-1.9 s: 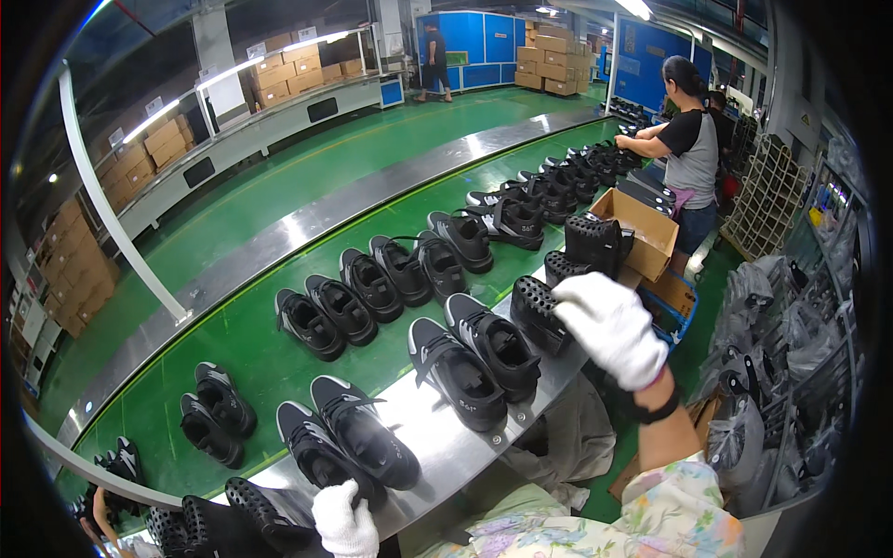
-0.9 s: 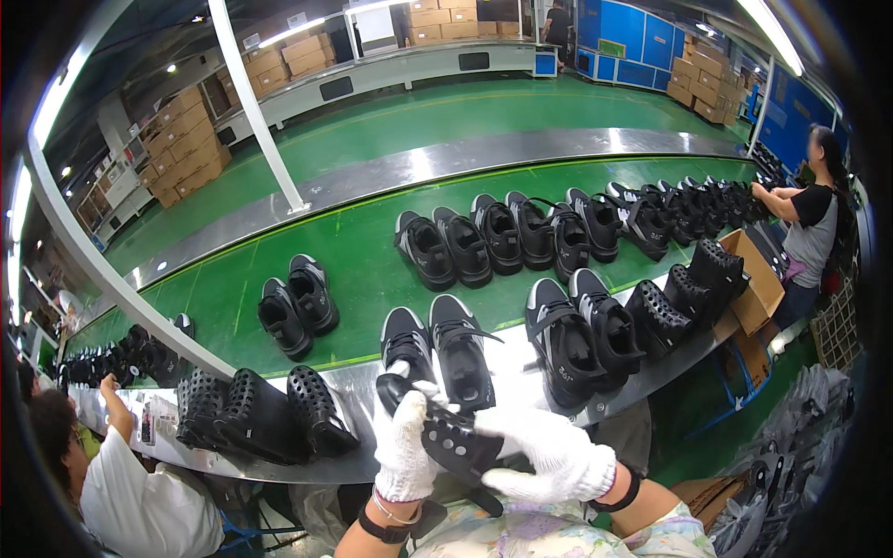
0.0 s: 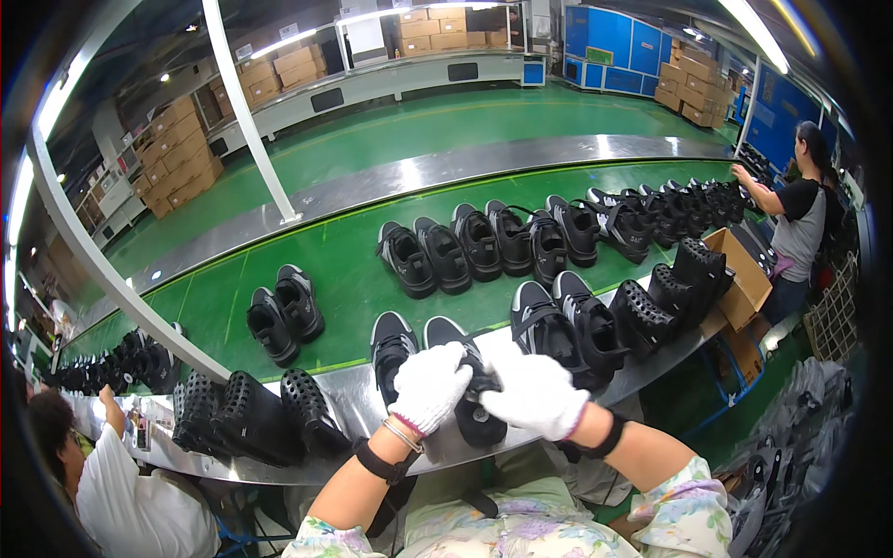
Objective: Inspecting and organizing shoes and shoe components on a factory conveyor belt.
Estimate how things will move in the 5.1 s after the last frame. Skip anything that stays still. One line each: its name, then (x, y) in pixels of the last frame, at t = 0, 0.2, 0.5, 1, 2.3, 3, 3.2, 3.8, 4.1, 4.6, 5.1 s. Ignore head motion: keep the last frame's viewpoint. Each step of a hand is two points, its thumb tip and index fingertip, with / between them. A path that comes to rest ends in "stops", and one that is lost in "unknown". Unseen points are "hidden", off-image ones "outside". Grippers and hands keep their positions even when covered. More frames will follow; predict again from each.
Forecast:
black sneaker with grey toe: (395, 352) (395, 352) (395, 352) (395, 352) (395, 352) (396, 370) (394, 383) (364, 396) (376, 383) (401, 394) (403, 392)
black sneaker with grey toe: (463, 374) (452, 368) (455, 369) (452, 393) (455, 360) stops
black perforated shoe insert: (313, 410) (313, 410) (313, 410) (313, 410) (292, 423) (482, 414) (462, 426) hidden hidden hidden hidden
left hand: (463, 366)/(456, 360) (455, 369)/(450, 361) (465, 389)/(460, 381) (433, 409)/(435, 392) (288, 447)/(274, 422) (405, 398)/(398, 369) (418, 399)/(410, 389) (402, 393)/(401, 390) (403, 383)/(406, 379) stops
right hand: (487, 394)/(496, 367) (463, 407)/(473, 371) (459, 389)/(479, 371) (476, 391)/(475, 391) (345, 459)/(330, 434) (499, 429)/(502, 386) (486, 427)/(491, 395) (412, 425)/(416, 396) (407, 423)/(415, 388) (410, 416)/(425, 381) (420, 399)/(437, 379)

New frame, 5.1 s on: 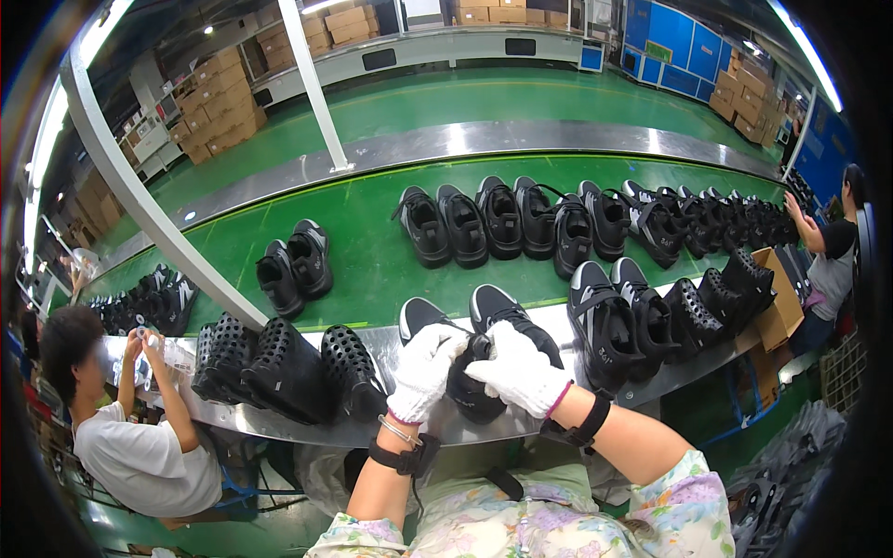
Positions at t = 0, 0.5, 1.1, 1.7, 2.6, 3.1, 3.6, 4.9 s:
black sneaker with grey toe: (453, 359) (453, 359) (450, 359) (453, 366) (448, 370) (452, 373) (460, 361) (312, 266)
black sneaker with grey toe: (513, 326) (513, 326) (513, 326) (513, 326) (513, 326) (513, 326) (511, 343) (348, 238)
black sneaker with strap: (424, 226) (424, 226) (424, 226) (424, 226) (424, 226) (424, 226) (424, 226) (386, 207)
black sneaker with strap: (462, 225) (462, 225) (462, 225) (462, 225) (462, 225) (462, 225) (462, 225) (424, 214)
left hand: (457, 342)/(461, 339) (456, 343)/(460, 339) (464, 358)/(466, 351) (441, 389)/(427, 370) (424, 392)/(437, 404) (424, 411)/(412, 397) (449, 380)/(423, 357) (412, 252)/(398, 236)
right hand: (471, 367)/(490, 349) (461, 376)/(487, 354) (476, 382)/(490, 346) (482, 376)/(479, 341) (488, 374)/(482, 353) (523, 392)/(527, 367) (529, 389)/(540, 373) (418, 256)/(418, 247)

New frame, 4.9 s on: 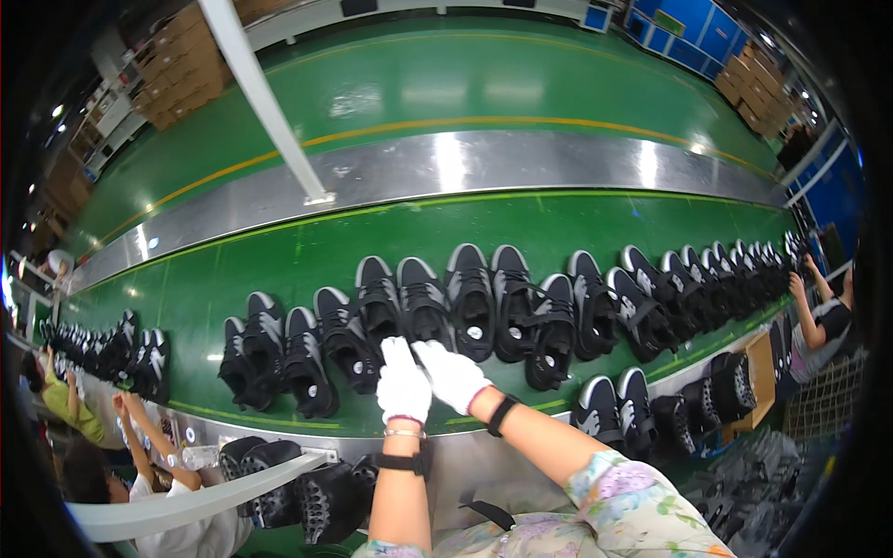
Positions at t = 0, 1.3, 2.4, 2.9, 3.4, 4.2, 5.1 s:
black sneaker with strap: (380, 300) (449, 330) stops
black sneaker with strap: (424, 304) (435, 342) (427, 335) (426, 338) (427, 343) (522, 353) (522, 353)
black sneaker with strap: (470, 300) (470, 300) (470, 300) (470, 300) (458, 307) (536, 315) (536, 315)
black sneaker with strap: (513, 300) (513, 300) (513, 300) (513, 300) (500, 300) (572, 323) (572, 323)
black sneaker with strap: (553, 331) (556, 320) (510, 168) (518, 169) stops
black sneaker with strap: (592, 304) (591, 298) (549, 161) (557, 166) stops
black perforated shoe insert: (673, 423) (673, 423) (673, 423) (673, 423) (673, 423) (681, 419) (599, 439)
left hand: (415, 362)/(398, 338) (441, 369)/(426, 355) (444, 367)/(425, 359) (441, 374)/(426, 357) (428, 372)/(417, 350) (518, 417)/(513, 396) (621, 460)/(610, 403)
right hand: (422, 367)/(419, 347) (561, 366)/(574, 335) (522, 191)/(537, 186) (514, 214)/(518, 202) (481, 343)/(479, 343) (706, 442)/(709, 438) (643, 478)/(643, 467)

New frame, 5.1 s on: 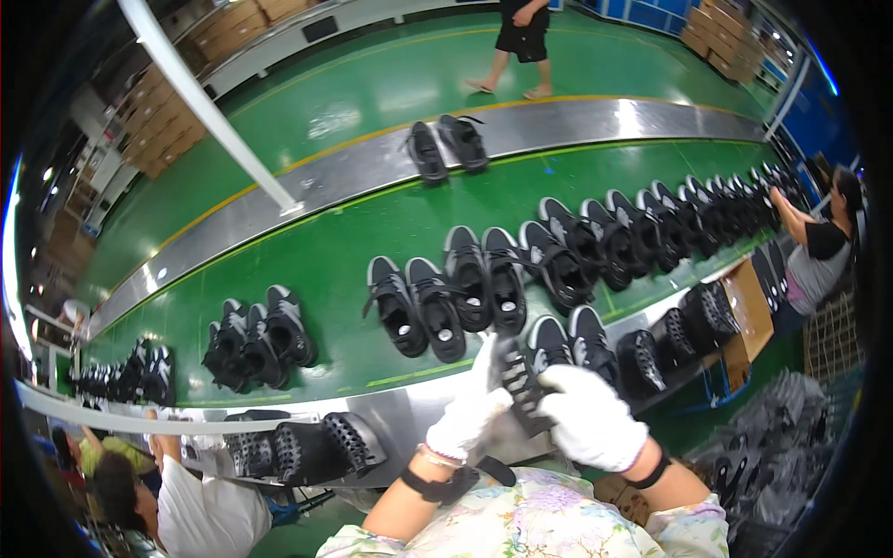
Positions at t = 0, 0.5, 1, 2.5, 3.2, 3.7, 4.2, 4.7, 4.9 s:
black sneaker with strap: (396, 304) (396, 304) (396, 304) (396, 304) (396, 304) (384, 304) (380, 337) (366, 339) (360, 340)
black perforated shoe insert: (520, 384) (488, 340) (448, 347) hidden hidden hidden hidden hidden hidden
black perforated shoe insert: (353, 442) (353, 442) (353, 442) (377, 439) (400, 400) (461, 353) (418, 352) hidden hidden
left hand: (510, 392)/(502, 337) (444, 336)/(440, 320) (426, 330)/(420, 318) (339, 465)/(331, 454) (359, 400)/(365, 395) (391, 328)/(379, 310) (382, 339)/(375, 336) (365, 346)/(360, 339) (367, 348)/(365, 346)
right hand: (552, 417)/(546, 403) (489, 361)/(498, 340) (454, 357)/(462, 343) (391, 469)/(378, 452) (397, 435)/(398, 393) (447, 360)/(459, 340) (396, 351)/(407, 332) (382, 345)/(385, 323) (371, 340)/(373, 329)

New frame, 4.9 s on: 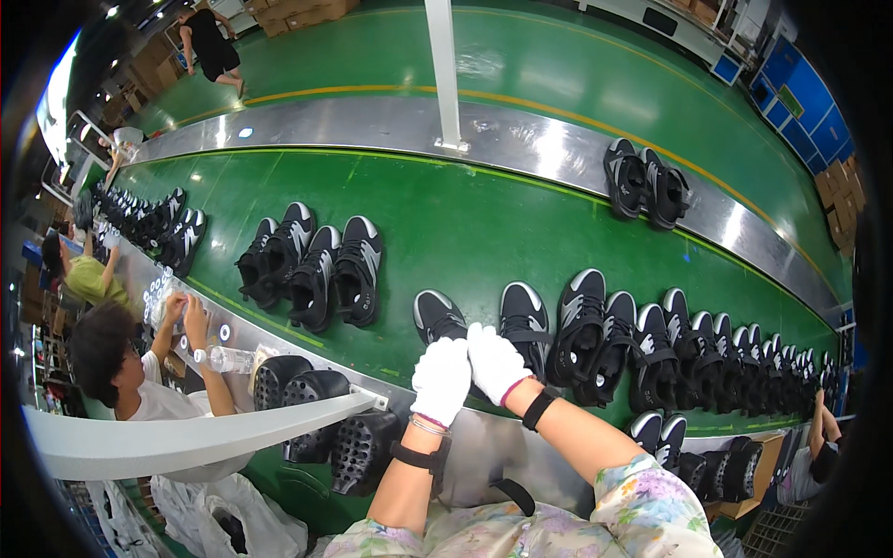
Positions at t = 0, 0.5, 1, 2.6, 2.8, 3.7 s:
black sneaker with strap: (446, 332) (459, 324) (456, 327) (441, 323) (438, 322) (437, 316)
black sneaker with strap: (525, 328) (525, 328) (525, 328) (525, 328) (525, 328) (487, 332)
left hand: (460, 354)/(458, 349) (458, 349)/(459, 351) (467, 348)/(462, 348) (433, 361)/(422, 344) (431, 358)/(422, 348) (468, 350)/(467, 346)
right hand: (471, 350)/(478, 337) (463, 356)/(476, 326) (473, 350)/(478, 325) (446, 353)/(451, 347) (443, 357)/(450, 347) (522, 339)/(520, 331)

